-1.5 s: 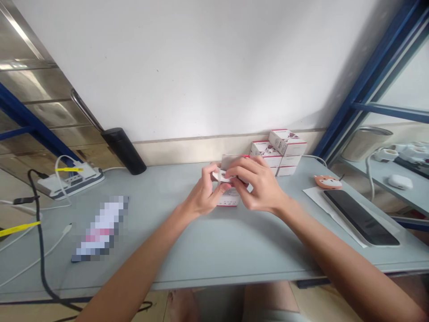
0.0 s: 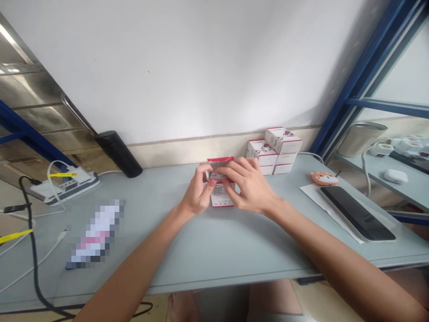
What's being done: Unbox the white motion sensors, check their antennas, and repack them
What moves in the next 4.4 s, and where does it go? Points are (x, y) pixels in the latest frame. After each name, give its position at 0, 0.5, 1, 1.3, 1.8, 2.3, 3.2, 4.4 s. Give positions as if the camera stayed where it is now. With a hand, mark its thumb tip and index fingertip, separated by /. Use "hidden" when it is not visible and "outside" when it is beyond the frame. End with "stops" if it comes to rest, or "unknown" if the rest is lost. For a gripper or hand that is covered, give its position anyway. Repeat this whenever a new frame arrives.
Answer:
left hand: (214, 182)/(214, 173) (214, 180)/(219, 171) (216, 180)/(223, 177) (218, 181)/(225, 179) (217, 180)/(226, 178) stops
right hand: (226, 183)/(214, 173) (233, 173)/(222, 168) (263, 155)/(257, 153) (263, 153)/(259, 154) (228, 178)/(223, 176) (228, 172)/(227, 176) (231, 167)/(227, 171) (226, 174)/(227, 172)

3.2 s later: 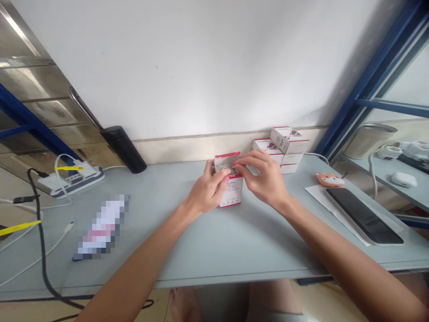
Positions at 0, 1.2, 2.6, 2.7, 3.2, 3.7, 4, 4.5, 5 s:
red and white sensor box: (230, 186) (230, 186) (234, 181) (233, 181) (233, 182) (233, 183) (232, 183) (221, 172) (227, 165)
left hand: (226, 178)/(232, 175) (224, 176)/(230, 173) (224, 176)/(220, 156) (224, 175)/(222, 155) (224, 176)/(225, 166) (223, 175)/(223, 165) (223, 172)/(223, 169) (203, 158)/(202, 163) (221, 173)/(217, 156)
right hand: (238, 164)/(234, 169) (233, 172)/(233, 170) (243, 160)/(230, 158) (241, 160)/(230, 156) (235, 168)/(238, 149) (235, 167)/(234, 170) (236, 169)/(234, 171) (226, 183)/(227, 159) (242, 174)/(233, 156)

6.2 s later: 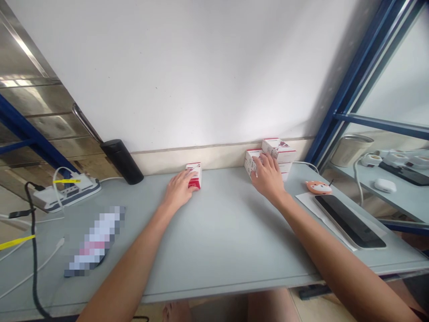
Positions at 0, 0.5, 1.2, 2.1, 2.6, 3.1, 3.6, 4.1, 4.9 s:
red and white sensor box: (194, 175) (188, 175) (179, 178) stops
red and white sensor box: (255, 161) (254, 160) (250, 161) (220, 182) (228, 188) (217, 189) (216, 186) (217, 182) (214, 180)
left hand: (195, 187)/(198, 174) (184, 186)/(189, 174) (209, 188)/(214, 177) (220, 190)/(215, 168) (217, 195)/(228, 187) (224, 195)/(222, 188) (223, 193)/(215, 184) (218, 190)/(212, 183) (216, 189)/(210, 184)
right hand: (256, 170)/(253, 158) (257, 172)/(251, 160) (252, 170)/(247, 159) (222, 188)/(219, 173) (235, 170)/(227, 174) (230, 183)/(223, 179) (231, 182)/(226, 179) (232, 178)/(229, 176) (261, 166)/(259, 165)

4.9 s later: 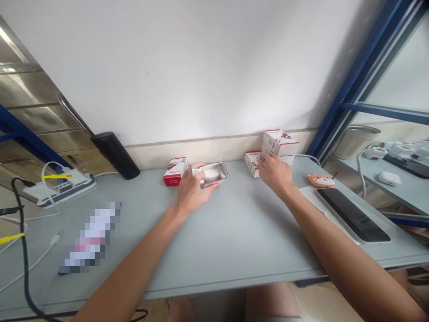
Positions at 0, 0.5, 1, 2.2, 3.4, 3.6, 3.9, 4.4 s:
red and white sensor box: (212, 174) (213, 174) (212, 173) (213, 172) (215, 174) (216, 181) (223, 184) (211, 171)
left hand: (214, 183)/(208, 178) (210, 179)/(212, 175) (211, 180)/(213, 176) (209, 178)/(212, 174) (208, 180)/(214, 171) (214, 185)/(223, 180) (218, 189)/(233, 183) (212, 178)/(212, 168)
right hand: (261, 159)/(259, 159) (233, 176)/(222, 173) (225, 182)/(221, 176) (243, 158)/(243, 157) (228, 180)/(221, 176) (223, 178)/(220, 176) (227, 179)/(229, 180) (253, 153)/(254, 156)

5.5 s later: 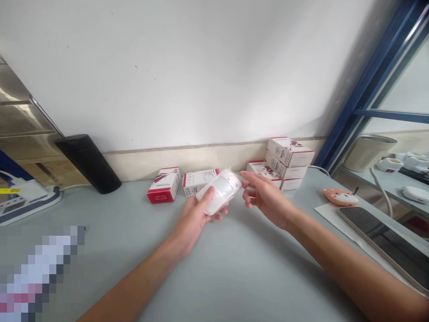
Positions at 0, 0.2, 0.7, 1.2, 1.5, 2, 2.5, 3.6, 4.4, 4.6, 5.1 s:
white motion sensor: (219, 191) (221, 192) (231, 201) (240, 203) (219, 201) (218, 200) (219, 206) (225, 222) (223, 222) (219, 221) (217, 217)
clear plastic bag: (223, 188) (224, 187) (235, 190) (259, 175) (263, 150) (251, 166) (240, 182) stops
left hand: (217, 189)/(223, 190) (213, 187)/(224, 188) (226, 199)/(238, 200) (234, 206)/(241, 204) (229, 213)/(226, 195) (204, 186)/(226, 189) (207, 186)/(230, 193) (221, 197)/(238, 228) (218, 200)/(239, 223) (216, 197)/(236, 221) (209, 189)/(232, 212)
right hand: (240, 175)/(238, 183) (239, 173)/(238, 182) (253, 166)/(251, 176) (287, 151)/(287, 154) (280, 160)/(285, 150) (240, 185)/(235, 194) (235, 185)/(239, 200) (298, 133)/(287, 154) (267, 153)/(266, 170) (250, 167)/(253, 182) (232, 184)/(238, 198)

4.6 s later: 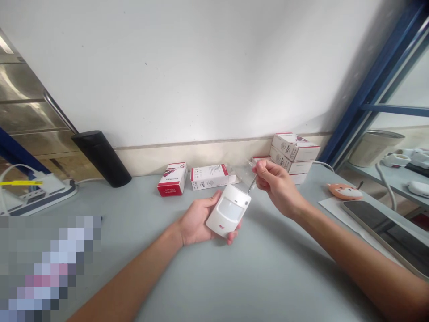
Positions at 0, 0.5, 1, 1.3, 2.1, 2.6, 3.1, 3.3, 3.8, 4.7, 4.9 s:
white motion sensor: (229, 211) (226, 208) (206, 186) (209, 188) (215, 194) (217, 193) (209, 179) (208, 184) (213, 192) (218, 187) (220, 184)
left hand: (225, 189)/(244, 211) (218, 181)/(240, 202) (199, 173)/(213, 177) (202, 172)/(217, 180) (211, 176)/(226, 191) (215, 178)/(225, 196) (209, 174)/(215, 167) (205, 171)/(217, 181) (210, 175)/(226, 193) (218, 183)/(220, 170) (222, 188)/(221, 171)
right hand: (258, 160)/(260, 175) (241, 176)/(245, 190) (263, 170)/(258, 170) (272, 161)/(268, 163) (273, 159)/(270, 162) (273, 158)/(270, 160) (271, 162)/(268, 164) (271, 160)/(268, 162) (275, 159)/(272, 161) (274, 163)/(271, 165) (274, 162)/(271, 164)

